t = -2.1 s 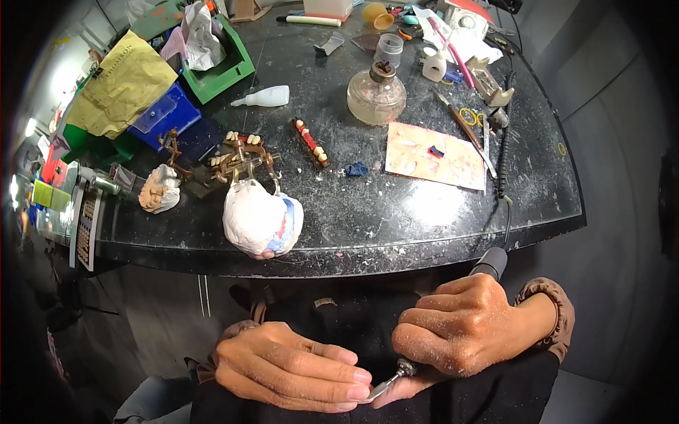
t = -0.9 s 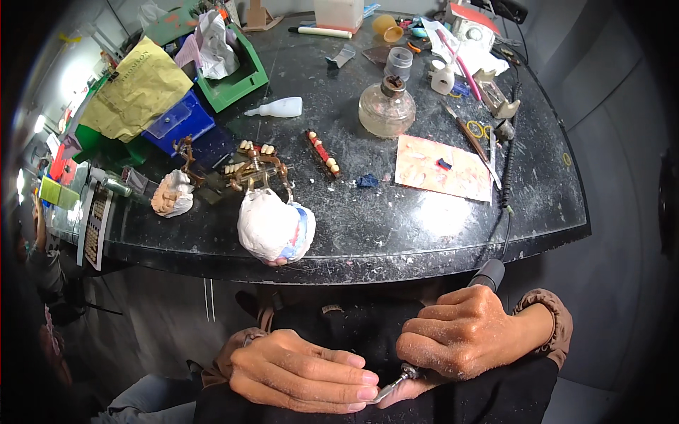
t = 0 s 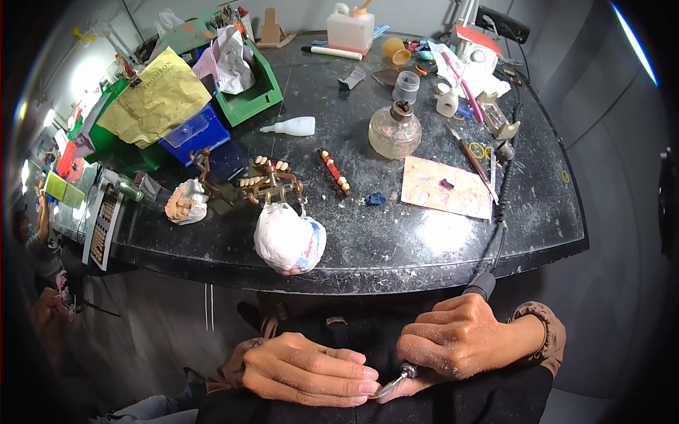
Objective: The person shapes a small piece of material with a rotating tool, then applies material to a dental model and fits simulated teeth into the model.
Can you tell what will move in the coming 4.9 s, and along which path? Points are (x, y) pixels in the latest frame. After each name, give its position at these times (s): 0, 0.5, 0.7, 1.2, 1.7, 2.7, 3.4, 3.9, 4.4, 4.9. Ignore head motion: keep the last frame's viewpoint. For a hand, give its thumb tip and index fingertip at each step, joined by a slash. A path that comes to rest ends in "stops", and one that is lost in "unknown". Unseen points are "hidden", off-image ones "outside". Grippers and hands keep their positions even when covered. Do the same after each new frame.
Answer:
corded rotary handpiece: (446, 331) (456, 323) (516, 202) (517, 97) (505, 113) (509, 119) stops
blue and white dental model on hinged articulator: (287, 230) (287, 230) (287, 230) (287, 230) (287, 230) (287, 230) (289, 268) (340, 340) (362, 335) (361, 346)
small artificial tooth: hidden (372, 379) hidden hidden hidden hidden hidden hidden (351, 341) (351, 341)
left hand: (344, 391)/(360, 388) (348, 381)/(349, 379) (337, 339)/(314, 335) (323, 322)/(291, 324) (310, 332)/(290, 323) (363, 349)/(359, 321) (327, 321)/(270, 235) (358, 387)/(337, 295) (373, 398)/(358, 289) (369, 383)/(355, 296)
right hand: (387, 392)/(418, 353) (402, 379)/(439, 340) (519, 206)/(517, 182) (507, 82)/(512, 87) (497, 104)/(502, 89) (376, 336)/(366, 321) (405, 306)/(402, 301) (366, 360)/(346, 350) (393, 360)/(410, 339) (396, 355)/(377, 333)

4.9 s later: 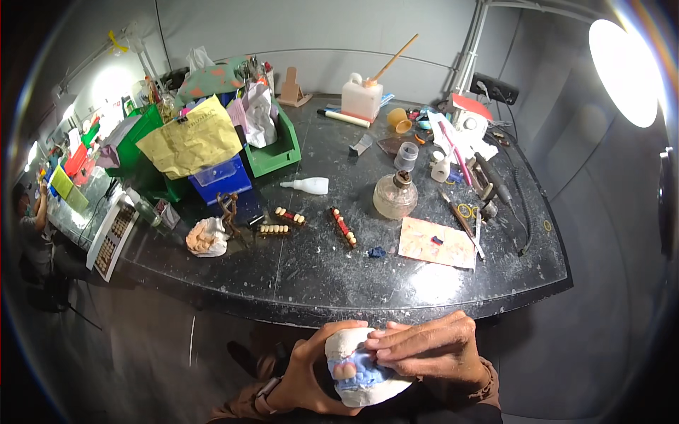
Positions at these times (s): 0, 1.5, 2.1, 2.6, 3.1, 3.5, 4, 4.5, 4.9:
blue and white dental model on hinged articulator: (366, 365) (354, 370) (362, 381) (358, 380) (350, 372) (366, 362) (359, 357) (358, 387) (358, 385)
left hand: (370, 401)/(361, 325) (362, 412)/(357, 330) (352, 408)/(373, 344) (354, 394)/(371, 344) (347, 416)/(368, 337) (370, 415)/(363, 327) (345, 404)/(353, 317) (355, 422)/(362, 357) outside/(358, 353)
right hand: (396, 370)/(381, 351) (383, 383)/(380, 358) (384, 374)/(370, 368) (383, 378)/(372, 368) (381, 382)/(364, 359) (379, 384)/(397, 367) (365, 384)/(383, 366) (373, 411)/(365, 383) (367, 408)/(360, 383)

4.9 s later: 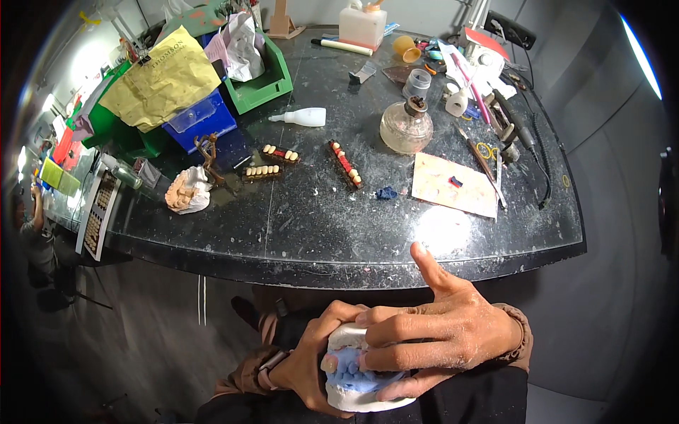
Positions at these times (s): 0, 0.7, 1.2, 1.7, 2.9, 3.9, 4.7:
blue and white dental model on hinged articulator: (367, 367) (364, 354) (361, 360) (362, 362) (377, 362) (379, 368) (383, 373)
left hand: (354, 412)/(366, 321) (382, 396)/(366, 308) (376, 400)/(364, 311) (385, 393)/(369, 316) (380, 415)/(368, 317) stops
right hand: (377, 393)/(369, 365) (389, 373)/(379, 350) (385, 378)/(361, 356) (390, 388)/(364, 355) (437, 376)/(425, 381) (426, 385)/(455, 378) (451, 359)/(482, 385)

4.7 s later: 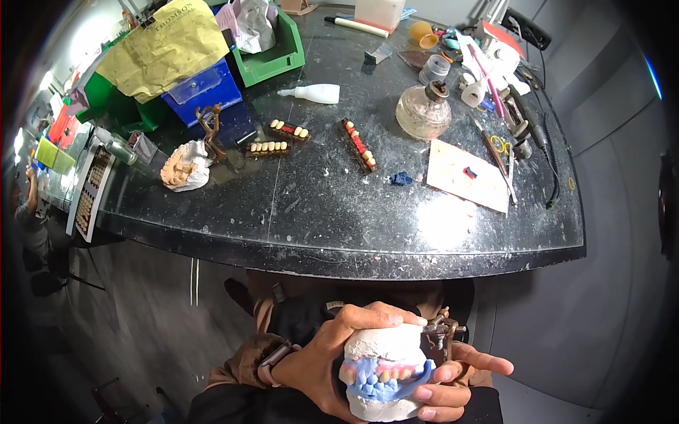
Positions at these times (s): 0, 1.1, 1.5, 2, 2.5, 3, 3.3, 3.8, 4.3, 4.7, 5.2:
blue and white dental model on hinged articulator: (392, 370) (383, 373) (383, 376) (372, 371) (371, 371) (378, 348) (376, 355) (369, 359) (373, 357) (373, 360) (375, 363)
small artificial tooth: (385, 376) hidden hidden (385, 365) (382, 366) (321, 186) stops
left hand: (387, 419)/(393, 324) (413, 404)/(391, 338) (413, 399)/(399, 329) (377, 385)/(386, 336) (379, 393)/(384, 337) (377, 417)/(377, 302) (340, 325)/(360, 312) (360, 339)/(358, 318) (364, 345)/(358, 318) (363, 352)/(357, 320) (362, 355)/(356, 320)
right hand: (458, 356)/(488, 384) (406, 418)/(405, 393) outside/(407, 377) outside/(390, 358) outside/(389, 352) (380, 377)/(414, 365) (378, 383)/(390, 358) (379, 380)/(385, 358) (390, 388)/(397, 361) (392, 386)/(402, 367) (398, 387)/(401, 371)

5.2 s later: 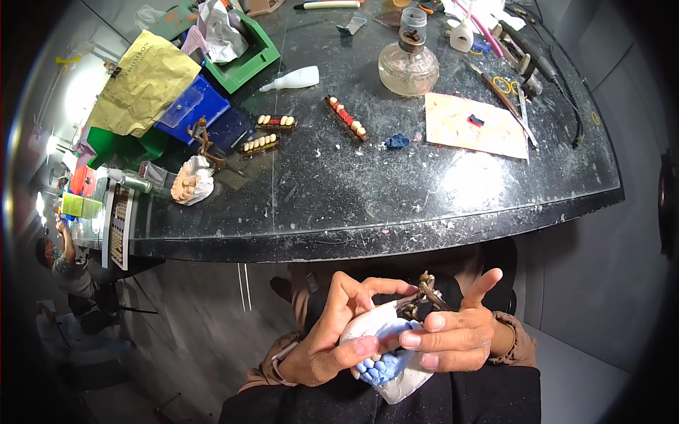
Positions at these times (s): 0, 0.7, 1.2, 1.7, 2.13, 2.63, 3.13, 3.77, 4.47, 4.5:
blue and white dental model on hinged articulator: (389, 347) (390, 340) (400, 282) (374, 210) (370, 181) (372, 187) (371, 185) (360, 162) (359, 147) (359, 147)
small artificial tooth: (308, 168) (308, 168) (308, 168) (308, 168) (308, 168) (308, 168) (307, 173) (286, 159) hidden hidden
left hand: (371, 339)/(368, 301) (359, 325)/(366, 298) (381, 287)/(342, 205) (343, 217)/(313, 166) (335, 213)/(318, 179) (315, 192)/(307, 160) (314, 188)/(311, 172) (290, 177)/(280, 166) (384, 248)/(355, 233) (382, 248)/(352, 235)
right hand: (418, 373)/(417, 355) (413, 373)/(413, 350) (444, 277)/(484, 279) (400, 295)/(460, 202) (440, 266)/(466, 159) (451, 259)/(467, 149) (446, 253)/(471, 148) (427, 206)/(465, 121) (523, 48)/(524, 37) (520, 49)/(520, 35)

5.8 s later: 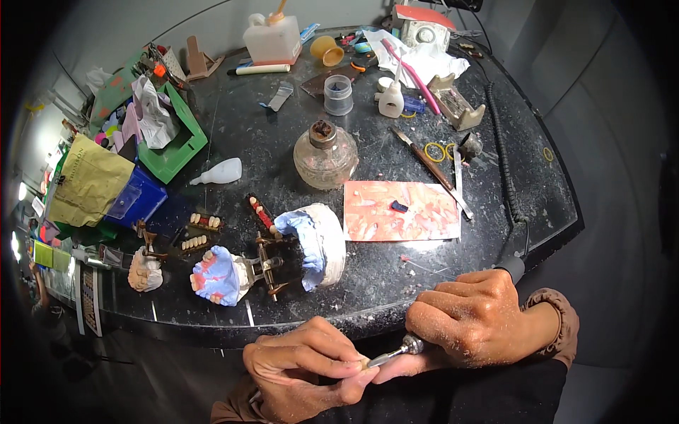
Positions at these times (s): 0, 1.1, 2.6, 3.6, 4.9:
corded rotary handpiece: (458, 310) (459, 309) (467, 92) (427, 95) (427, 95)
blue and white dental model on hinged articulator: (272, 262) (272, 262) (272, 262) (272, 262) (298, 329)
small artificial tooth: (363, 363) (367, 357) (315, 393) hidden hidden
left hand: (375, 369)/(344, 374) (379, 367)/(344, 372) (328, 377)/(311, 376) (265, 318)/(180, 270) (298, 359)/(250, 322)
right hand: (384, 367)/(444, 330) (384, 364)/(440, 330) (456, 83)/(460, 69) (361, 398)/(349, 393) (260, 368)/(239, 352)

